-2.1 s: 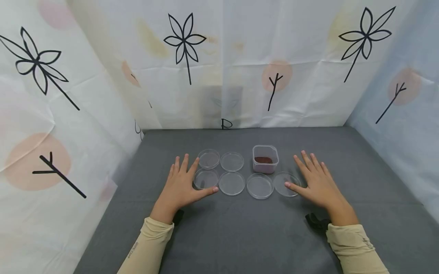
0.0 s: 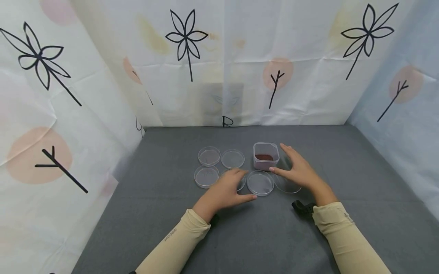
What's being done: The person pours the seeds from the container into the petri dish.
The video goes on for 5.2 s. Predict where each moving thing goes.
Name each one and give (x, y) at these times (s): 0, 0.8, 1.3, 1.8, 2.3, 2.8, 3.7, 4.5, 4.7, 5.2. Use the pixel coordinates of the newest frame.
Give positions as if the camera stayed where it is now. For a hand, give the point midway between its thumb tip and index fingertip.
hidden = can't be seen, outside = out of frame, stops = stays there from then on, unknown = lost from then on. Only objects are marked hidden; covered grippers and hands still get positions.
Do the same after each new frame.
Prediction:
clear square plastic seed container: (265, 156) (265, 156) (265, 156) (267, 156) (270, 155) (276, 152) (276, 155) (273, 160) stops
left hand: (251, 185) (259, 184) stops

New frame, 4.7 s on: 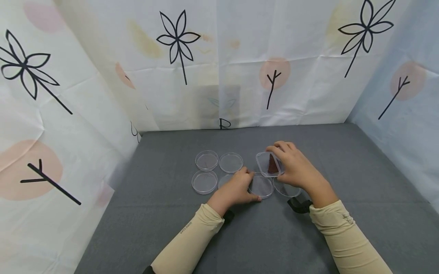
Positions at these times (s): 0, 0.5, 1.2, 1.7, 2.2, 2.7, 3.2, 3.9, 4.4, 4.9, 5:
clear square plastic seed container: (271, 164) (270, 164) (269, 165) (266, 165) (266, 166) (266, 165) (266, 165) (265, 165) (269, 165) (272, 155) (274, 153)
right hand: (273, 163) (272, 164) (271, 164) (269, 164) (269, 164) (268, 165) (269, 164) (269, 165) (274, 163) (277, 156) (278, 155)

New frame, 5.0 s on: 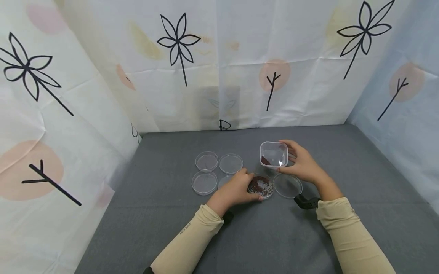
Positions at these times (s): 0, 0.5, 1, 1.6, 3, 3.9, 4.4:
right hand: (278, 156) (285, 155) (286, 155) (288, 154) (291, 181) (294, 189) (296, 182)

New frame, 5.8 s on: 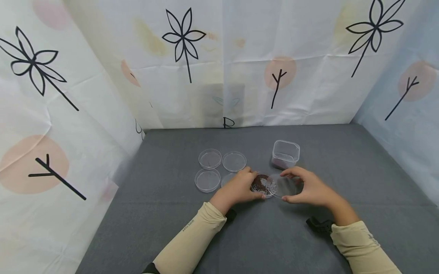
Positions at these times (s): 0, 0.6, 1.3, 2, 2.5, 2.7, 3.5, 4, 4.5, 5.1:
clear round petri dish lid: (282, 186) (270, 184) (266, 183) stops
left hand: (261, 187) (261, 187) (261, 184) (261, 185) (260, 185) (260, 185) (261, 186) (260, 184) (254, 178) (246, 173)
right hand: (281, 187) (274, 189) (270, 189) (268, 188) (268, 188) (268, 188) (268, 188) (269, 187) (277, 178) (285, 170)

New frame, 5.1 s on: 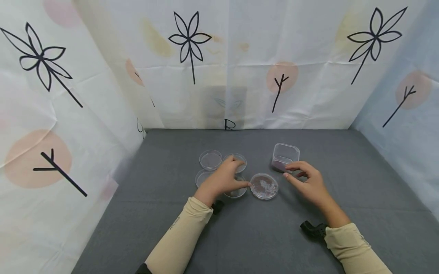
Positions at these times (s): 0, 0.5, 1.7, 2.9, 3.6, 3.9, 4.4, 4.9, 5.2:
clear square plastic seed container: (285, 158) (285, 158) (285, 158) (282, 159) (265, 154) (252, 155) (236, 156) (225, 159) (223, 161)
left hand: (247, 175) (235, 171) (208, 180) stops
right hand: (285, 172) (288, 173) (295, 160) (289, 157) (270, 153) (258, 154) (241, 156) (228, 159) (225, 161)

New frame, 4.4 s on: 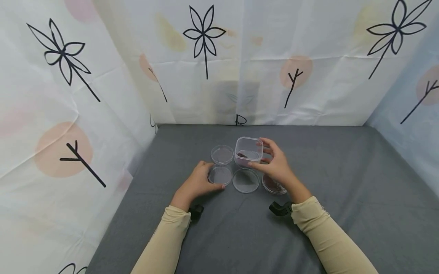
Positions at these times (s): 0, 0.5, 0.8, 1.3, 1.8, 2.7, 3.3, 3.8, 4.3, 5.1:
clear square plastic seed container: (249, 151) (238, 155) (236, 156) (234, 159) (231, 161) (230, 162) stops
right hand: (254, 151) (242, 155) (239, 156) (236, 160) (233, 162) (230, 163) stops

